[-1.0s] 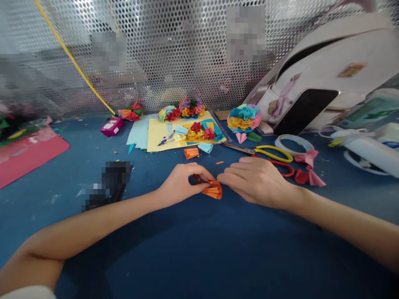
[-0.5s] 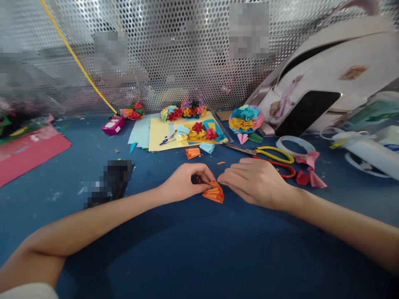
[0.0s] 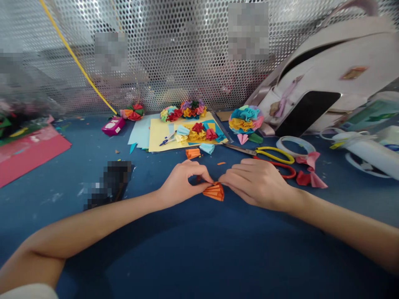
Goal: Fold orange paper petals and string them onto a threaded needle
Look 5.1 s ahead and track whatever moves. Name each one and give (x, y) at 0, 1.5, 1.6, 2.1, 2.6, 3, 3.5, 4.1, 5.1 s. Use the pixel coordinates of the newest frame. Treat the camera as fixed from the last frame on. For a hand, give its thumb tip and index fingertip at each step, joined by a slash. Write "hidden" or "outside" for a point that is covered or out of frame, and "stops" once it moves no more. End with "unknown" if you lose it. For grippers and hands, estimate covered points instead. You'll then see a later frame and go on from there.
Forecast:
folded orange paper petals: (214, 192) (212, 199) (212, 200) (211, 205) (212, 201) (213, 198) (217, 199) (215, 201) (214, 199)
left hand: (211, 183)/(210, 186) (211, 187)/(215, 191) (213, 187)/(215, 192) (213, 194)/(216, 197) (213, 191)/(213, 193) (214, 185)/(209, 188) (215, 192)/(216, 174) (210, 191)/(217, 174) (211, 193)/(213, 177)
right hand: (226, 179)/(226, 183) (223, 185)/(225, 188) (223, 186)/(224, 188) (223, 190)/(222, 190) (223, 188)/(223, 189) (220, 185)/(219, 187) (227, 185)/(224, 190) (224, 187)/(221, 190) (223, 189)/(221, 192)

